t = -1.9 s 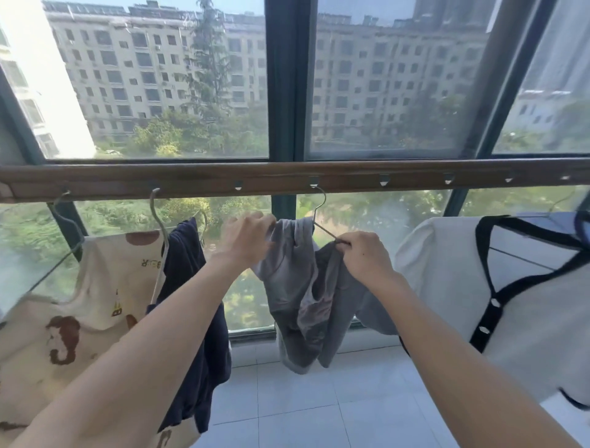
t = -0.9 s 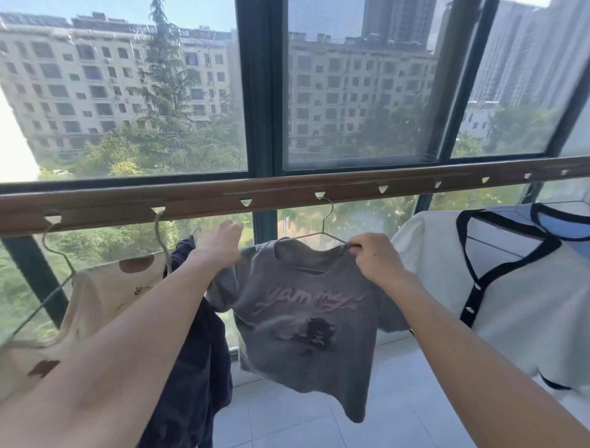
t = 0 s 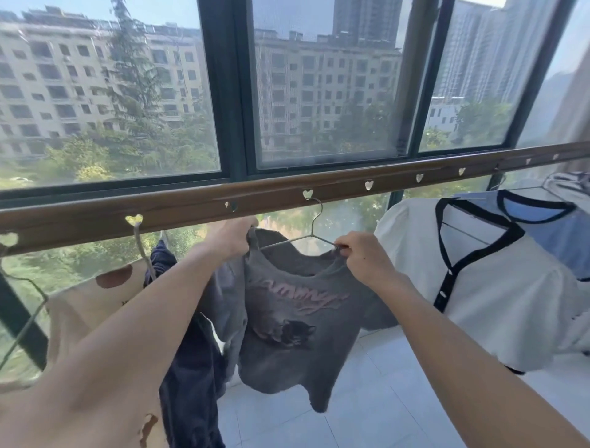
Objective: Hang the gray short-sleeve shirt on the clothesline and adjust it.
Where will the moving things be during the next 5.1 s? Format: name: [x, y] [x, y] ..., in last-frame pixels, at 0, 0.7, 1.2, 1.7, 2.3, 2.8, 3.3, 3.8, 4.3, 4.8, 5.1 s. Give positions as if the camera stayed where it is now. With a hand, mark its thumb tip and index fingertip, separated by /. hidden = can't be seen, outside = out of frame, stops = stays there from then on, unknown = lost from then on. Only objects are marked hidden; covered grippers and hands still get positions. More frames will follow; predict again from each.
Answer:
gray printed T-shirt on hanger: [293, 314] [309, 308] [302, 318] [290, 315] [295, 309] [283, 318] [285, 323] [294, 328] [298, 327] [300, 329] [295, 327]
left hand: [238, 236]/[252, 228] [208, 266]/[220, 269] [280, 245]/[283, 242] [310, 230]/[307, 238] [298, 230]/[293, 237] [293, 228]/[290, 238] [294, 230]/[292, 241] [301, 232]/[298, 241] [238, 260]/[247, 254] [237, 256]/[245, 257] [236, 258]/[242, 254]
right hand: [348, 250]/[336, 253] [356, 242]/[343, 246] [351, 243]/[348, 246] [343, 253]/[340, 255] [352, 236]/[347, 240] [368, 285]/[355, 278] [386, 281]/[376, 282] [388, 295]/[378, 281] [351, 259]/[344, 260] [355, 259]/[351, 263] [346, 259]/[343, 262]

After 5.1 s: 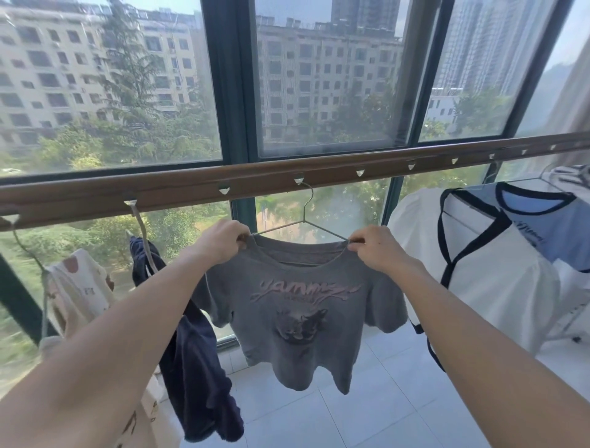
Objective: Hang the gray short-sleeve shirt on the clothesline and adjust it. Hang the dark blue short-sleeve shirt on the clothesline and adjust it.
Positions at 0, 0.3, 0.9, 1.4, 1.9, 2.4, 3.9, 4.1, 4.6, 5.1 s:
gray printed T-shirt on hanger: [301, 307] [290, 311] [304, 310] [366, 311] [400, 277] [379, 278] [358, 289] stops
dark blue T-shirt on hanger: [192, 351] [192, 351] [192, 351] [192, 351] [192, 351] [192, 351] [123, 401] [161, 356] [186, 331] [166, 353]
left hand: [241, 243]/[247, 239] [249, 219]/[258, 217] [241, 205]/[248, 158] [317, 183]/[324, 143] [318, 184]/[331, 151] [314, 183]/[326, 152] [75, 297]/[88, 260] [110, 283]/[119, 243] [169, 245]/[172, 245] [175, 248]/[180, 252]
right hand: [349, 243]/[345, 246] [323, 211]/[320, 213] [298, 204]/[293, 212] [378, 206]/[372, 215] [393, 190]/[387, 199] [379, 197]/[374, 205] [149, 333]/[154, 311] [192, 292]/[186, 291] [216, 279]/[232, 277] [218, 262]/[221, 265]

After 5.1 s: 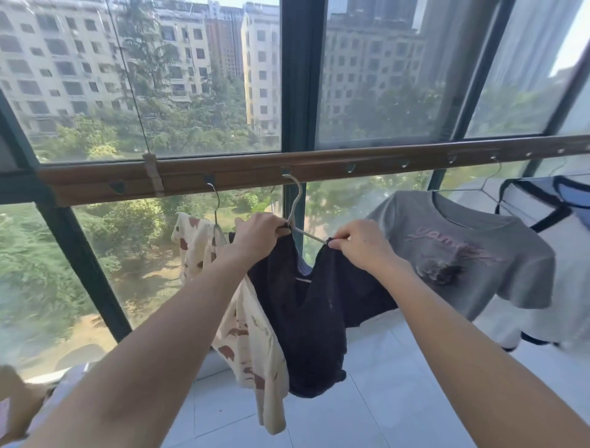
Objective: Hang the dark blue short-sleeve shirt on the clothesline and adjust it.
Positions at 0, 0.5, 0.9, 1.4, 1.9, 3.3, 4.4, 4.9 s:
dark blue T-shirt on hanger: [309, 314] [314, 303] [325, 298] [316, 309] [322, 302] [315, 306] [290, 316] [298, 311]
left hand: [286, 228]/[286, 232] [235, 230]/[241, 242] [239, 249]/[257, 248] [264, 243]/[274, 230] [286, 227]/[288, 238] [243, 243]/[258, 234] [206, 200]/[229, 162] [203, 205]/[209, 154]
right hand: [330, 241]/[331, 244] [346, 232]/[340, 236] [352, 225]/[345, 227] [358, 230]/[351, 235] [380, 242]/[382, 254] [367, 241]/[359, 239] [261, 229]/[256, 214] [263, 213]/[259, 212]

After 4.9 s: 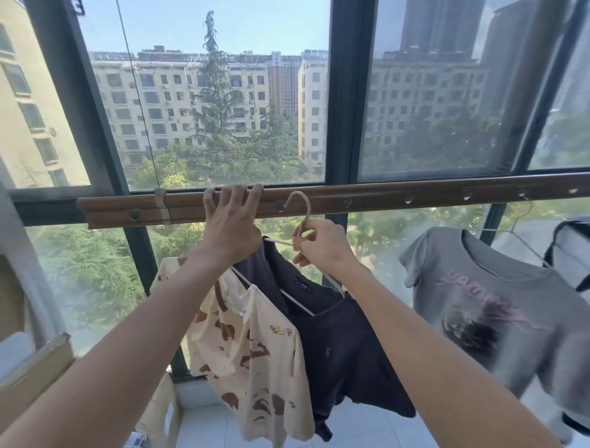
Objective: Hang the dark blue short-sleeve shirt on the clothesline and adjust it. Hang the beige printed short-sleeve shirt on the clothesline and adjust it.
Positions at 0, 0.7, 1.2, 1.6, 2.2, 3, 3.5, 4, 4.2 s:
dark blue T-shirt on hanger: [327, 337] [435, 350] [457, 314] [455, 329] [448, 331] [381, 339] stops
beige bear-print T-shirt on hanger: [244, 351] [244, 351] [244, 351] [244, 351] [244, 351] [239, 374] [251, 359] [249, 358] [254, 355]
left hand: [248, 230]/[256, 187] [346, 216]/[366, 177] [352, 210]/[380, 179] [356, 214]/[383, 179] [342, 219]/[361, 203] [140, 293]/[157, 275] [198, 275]/[201, 257] [200, 258]/[204, 267] [196, 264]/[200, 270]
right hand: [299, 239]/[296, 238] [412, 239]/[410, 240] [421, 230]/[419, 232] [422, 241]/[419, 242] [426, 234]/[417, 229] [231, 321]/[234, 310] [271, 283]/[254, 284] [275, 281]/[262, 282] [277, 284]/[265, 284]

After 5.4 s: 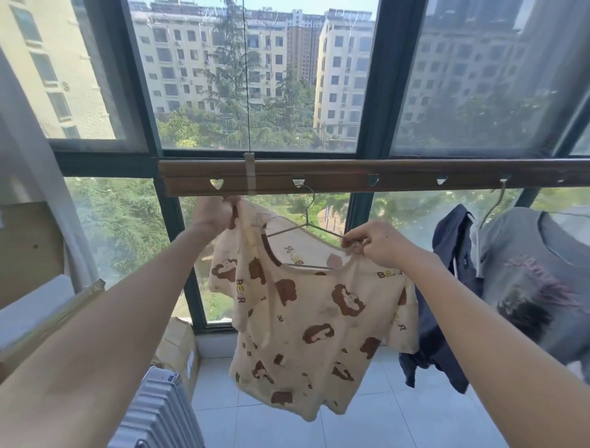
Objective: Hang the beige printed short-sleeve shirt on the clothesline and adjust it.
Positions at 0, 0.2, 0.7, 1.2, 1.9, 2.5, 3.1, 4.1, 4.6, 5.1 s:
beige bear-print T-shirt on hanger: [309, 319] [305, 321] [316, 324] [309, 321] [304, 320] [288, 301] [320, 310] [314, 316] [315, 315] [324, 311]
left hand: [230, 201]/[237, 208] [232, 211]/[234, 204] [238, 254]/[237, 246] [261, 234]/[257, 238] [228, 258]/[220, 248] [202, 199]/[202, 202] [266, 234]/[267, 232] [267, 229]/[268, 229] [269, 227]/[273, 227] [272, 205]/[267, 212]

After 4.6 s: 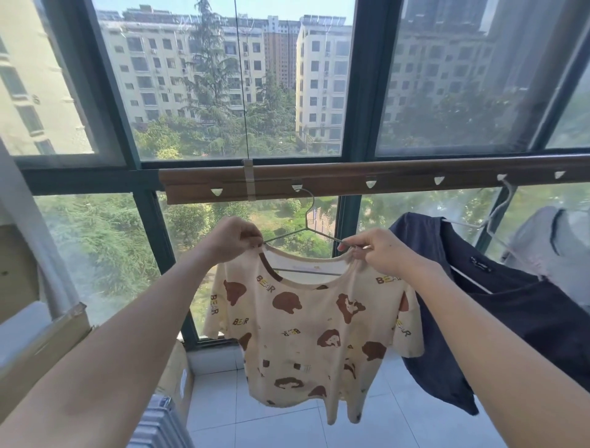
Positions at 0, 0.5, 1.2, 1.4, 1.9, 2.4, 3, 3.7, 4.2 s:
beige bear-print T-shirt on hanger: [312, 328] [320, 323] [311, 328] [306, 324] [309, 326] [308, 327] [285, 331] [289, 334] [332, 321]
left hand: [258, 240]/[262, 240] [260, 217]/[254, 224] [212, 263]/[220, 263] [199, 271]/[217, 259] [284, 227]/[289, 230] [277, 226]/[282, 233] [235, 227]/[246, 223] [221, 205]/[237, 163] [267, 189]/[286, 156]
right hand: [356, 250]/[338, 250] [360, 250]/[342, 249] [356, 251]/[340, 244] [356, 251]/[340, 243] [385, 288]/[383, 285] [420, 308]/[411, 304] [307, 244]/[303, 241] [274, 215]/[266, 218] [331, 212]/[324, 211]

